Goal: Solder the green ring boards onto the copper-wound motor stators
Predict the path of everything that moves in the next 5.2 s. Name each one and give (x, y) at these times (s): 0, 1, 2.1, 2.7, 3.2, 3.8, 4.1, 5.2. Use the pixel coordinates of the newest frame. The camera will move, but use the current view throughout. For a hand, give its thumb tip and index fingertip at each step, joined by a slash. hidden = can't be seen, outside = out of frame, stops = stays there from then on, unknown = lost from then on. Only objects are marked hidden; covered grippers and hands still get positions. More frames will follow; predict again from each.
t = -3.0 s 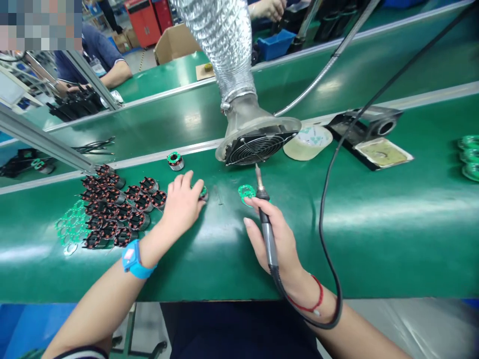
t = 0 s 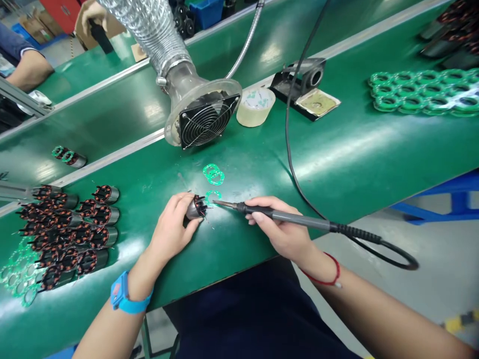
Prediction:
soldering iron: (275, 214) (278, 216) (270, 218) (250, 202) (221, 217) (230, 206) (205, 213) (226, 216)
copper-wound motor stator: (195, 207) (199, 207) (193, 207) (202, 219) (201, 217) (204, 208) (196, 205) (198, 213)
green ring board: (213, 198) (213, 198) (213, 198) (215, 203) (211, 213) (220, 199) (197, 201) (201, 211)
left hand: (198, 216)/(199, 198) (201, 215)/(200, 195) (202, 216)/(190, 196) (209, 226)/(202, 203) (200, 224)/(203, 202) (200, 225)/(203, 230) (194, 211)/(195, 194) (201, 221)/(210, 204)
right hand: (252, 212)/(245, 205) (252, 213)/(245, 208) (243, 207)/(237, 189) (218, 195)/(219, 176) (203, 221)/(197, 195) (214, 208)/(206, 183) (198, 207)/(185, 192) (215, 211)/(204, 193)

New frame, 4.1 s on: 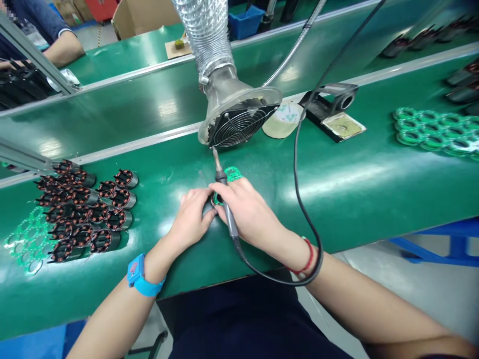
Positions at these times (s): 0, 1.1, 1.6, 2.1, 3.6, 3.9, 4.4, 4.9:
soldering iron: (228, 210) (250, 217) (254, 217) (246, 211) (235, 219) (259, 212) (274, 214) (242, 212)
green ring board: (218, 198) (220, 209) (222, 210) (218, 206) (213, 205) stops
left hand: (213, 208)/(216, 191) (222, 218)/(232, 203) (224, 213)/(228, 199) (223, 219)/(214, 186) (204, 201)/(203, 206) stops
right hand: (222, 204)/(211, 187) (236, 210)/(231, 191) (237, 211)/(233, 196) (226, 214)/(223, 192) (220, 215)/(209, 202) (236, 208)/(229, 193) (246, 210)/(238, 204) (225, 208)/(215, 189)

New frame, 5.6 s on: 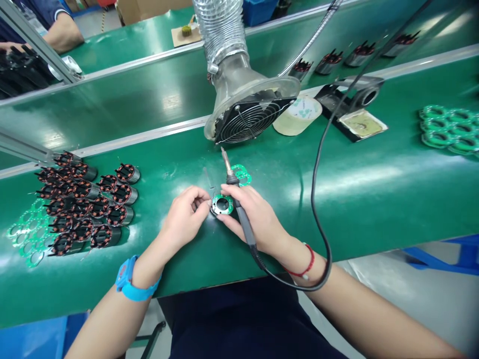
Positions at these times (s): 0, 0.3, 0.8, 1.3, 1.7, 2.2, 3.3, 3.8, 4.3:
soldering iron: (242, 211) (241, 213) (234, 223) (237, 217) (272, 214) (294, 225) (240, 218) (249, 224) (287, 223)
left hand: (208, 202)/(209, 205) (211, 208)/(211, 195) (218, 203)/(213, 206) (213, 202)/(211, 208) (208, 202)/(207, 207) (209, 203)/(208, 207) (210, 205)/(209, 208) (206, 200)/(204, 208) (203, 201)/(202, 210)
right hand: (221, 214)/(220, 188) (219, 215)/(219, 188) (216, 213)/(206, 196) (222, 206)/(212, 189) (245, 205)/(241, 188) (260, 219)/(252, 212) (220, 220)/(215, 195) (230, 211)/(219, 196) (253, 218)/(245, 207)

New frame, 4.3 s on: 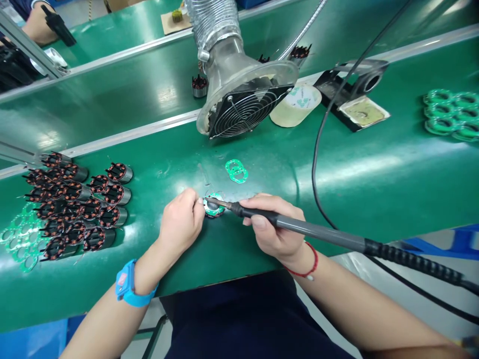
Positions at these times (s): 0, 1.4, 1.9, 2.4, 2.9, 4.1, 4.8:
soldering iron: (283, 221) (241, 213) (241, 211) (239, 210) (249, 205) (255, 191) (257, 185)
copper-wound motor stator: (214, 206) (211, 208) (213, 204) (212, 204) (212, 198) hidden (109, 142)
green ring board: (214, 203) (212, 204) (215, 200) (214, 200) (213, 194) hidden (105, 138)
bunch of copper-wound stators: hidden (165, 88) (165, 88) (165, 88) (165, 88) (140, 106) (187, 89)
left hand: (197, 199)/(196, 209) (215, 215)/(207, 191) (215, 211)/(214, 186) (212, 210)/(207, 195) (213, 205)/(204, 189) (130, 99)/(120, 95) (185, 94)/(180, 80)
right hand: (248, 216)/(239, 205) (223, 205)/(218, 187) (221, 206)/(219, 181) (219, 205)/(219, 183) (227, 202)/(231, 176) (240, 193)/(241, 168) (241, 193)/(243, 166)

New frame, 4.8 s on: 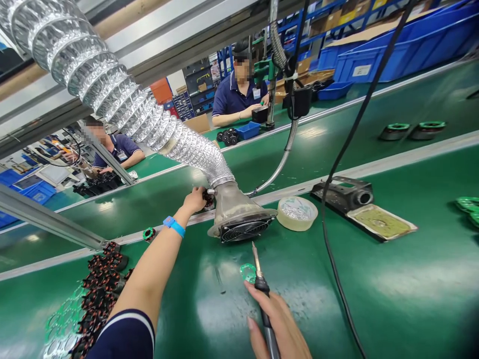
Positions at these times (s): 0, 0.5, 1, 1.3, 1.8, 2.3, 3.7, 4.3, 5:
soldering iron: (266, 314) (276, 333) (283, 357) (287, 358) (270, 291) (263, 324) outside outside outside
copper-wound motor stator: hidden hidden hidden (145, 294) (215, 321) (218, 321) (223, 320) (222, 319) (229, 342)
green ring board: hidden hidden hidden hidden hidden (243, 310) (244, 309) (244, 309) (240, 347)
bunch of copper-wound stators: (207, 198) (190, 226) (168, 262) (160, 262) stops
right hand: (252, 319)/(248, 288) (262, 314)/(254, 286) (261, 329)/(253, 302) (262, 325)/(255, 300) (257, 296)/(256, 269) (253, 318)/(241, 291) (287, 353)/(278, 338) (275, 343)/(265, 314) (232, 356)/(229, 315)

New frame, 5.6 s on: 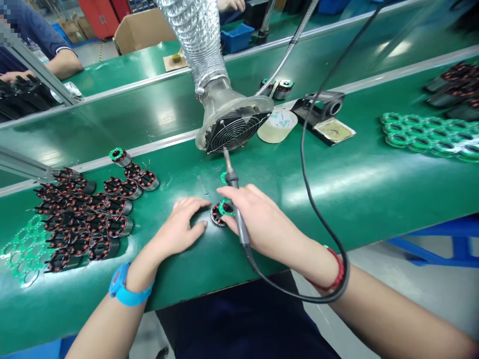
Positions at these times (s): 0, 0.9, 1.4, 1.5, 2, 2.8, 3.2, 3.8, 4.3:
soldering iron: (238, 210) (249, 220) (255, 222) (254, 222) (237, 211) (262, 224) (278, 224) (243, 219) (240, 210)
green ring board: (227, 207) (225, 213) (224, 213) (223, 213) (219, 207) (217, 210) (217, 210) (217, 209) (222, 205)
left hand: (206, 222)/(215, 209) (228, 220)/(227, 204) (227, 218)/(228, 200) (227, 218)/(225, 196) (202, 216)/(204, 220) (203, 208)/(202, 212) (203, 208)/(202, 211) (202, 210)/(201, 213) (210, 212)/(208, 211)
right hand: (226, 214)/(216, 194) (238, 216)/(231, 196) (238, 218)/(238, 200) (238, 219)/(237, 199) (218, 216)/(217, 194) (235, 216)/(229, 201) (251, 219)/(242, 214) (229, 214)/(216, 195) (222, 216)/(218, 190)

